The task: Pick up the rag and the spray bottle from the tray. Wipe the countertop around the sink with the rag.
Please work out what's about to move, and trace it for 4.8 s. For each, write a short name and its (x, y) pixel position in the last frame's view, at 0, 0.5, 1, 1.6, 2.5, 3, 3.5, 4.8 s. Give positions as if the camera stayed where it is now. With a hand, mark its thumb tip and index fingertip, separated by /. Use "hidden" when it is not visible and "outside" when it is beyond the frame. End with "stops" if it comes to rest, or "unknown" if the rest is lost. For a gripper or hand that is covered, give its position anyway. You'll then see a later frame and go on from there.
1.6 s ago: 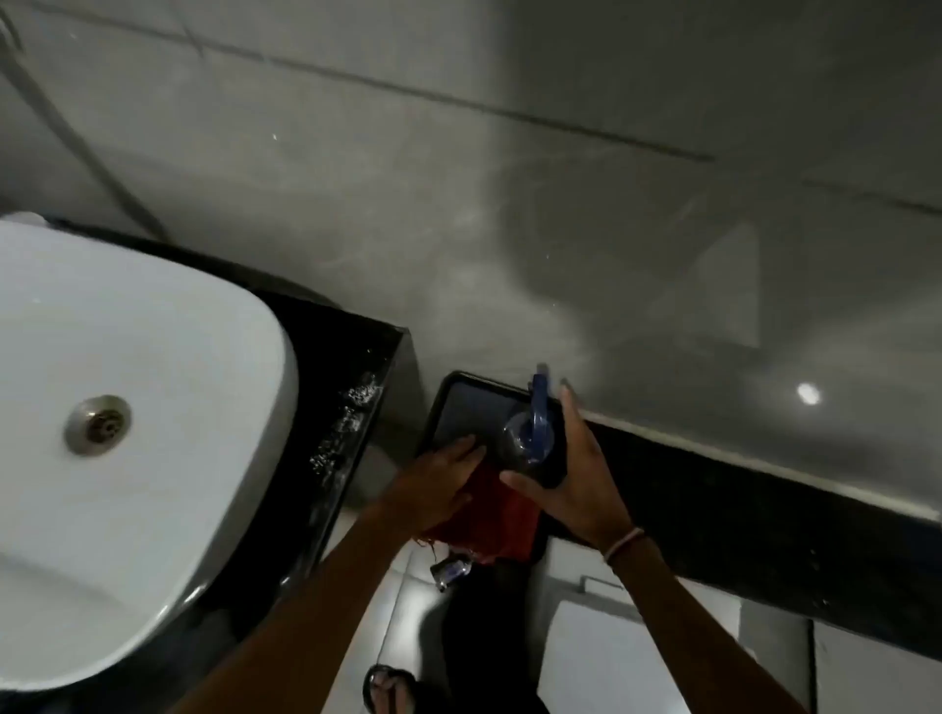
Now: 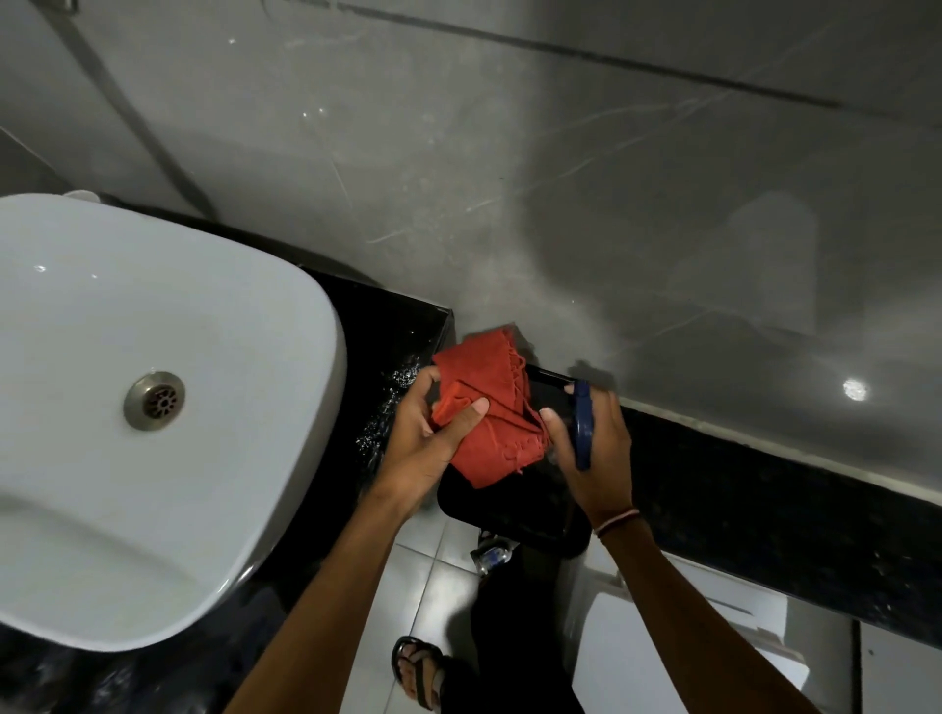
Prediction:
red rag: (489, 406) (538, 500) (476, 364) (393, 342) (395, 341) outside (236, 681) (174, 642)
left hand: (484, 401)/(468, 373) (519, 473)/(500, 439) (62, 500)/(80, 457) (99, 537)/(133, 482) (94, 540)/(116, 469) outside (308, 676)/(273, 612) (239, 639)/(207, 580)

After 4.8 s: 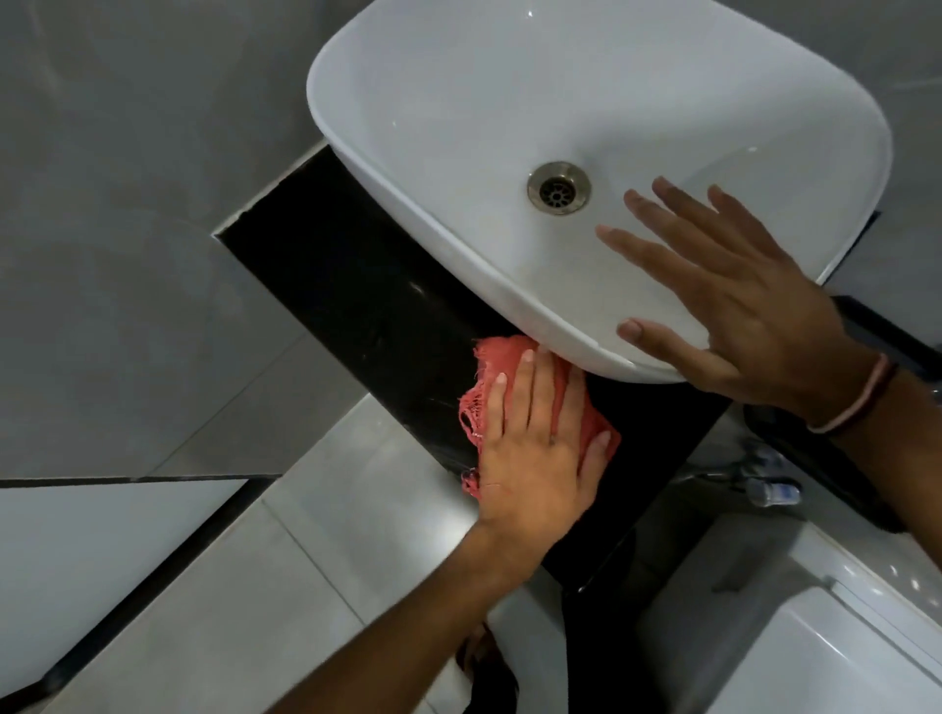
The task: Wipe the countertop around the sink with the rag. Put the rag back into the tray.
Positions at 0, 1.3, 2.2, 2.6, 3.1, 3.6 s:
red rag: (527, 412) (560, 510) (738, 382) (742, 371) (868, 446) (924, 460)
left hand: (602, 434)/(572, 370) (634, 541)/(599, 476) (707, 413)/(739, 331) (738, 422)/(656, 378) (846, 439)/(863, 401) (899, 429)/(900, 394)
right hand: (625, 317)/(619, 224) (629, 319)/(627, 227) (776, 446)/(738, 427) (789, 329)/(789, 330) (886, 465)/(863, 457) (936, 492)/outside

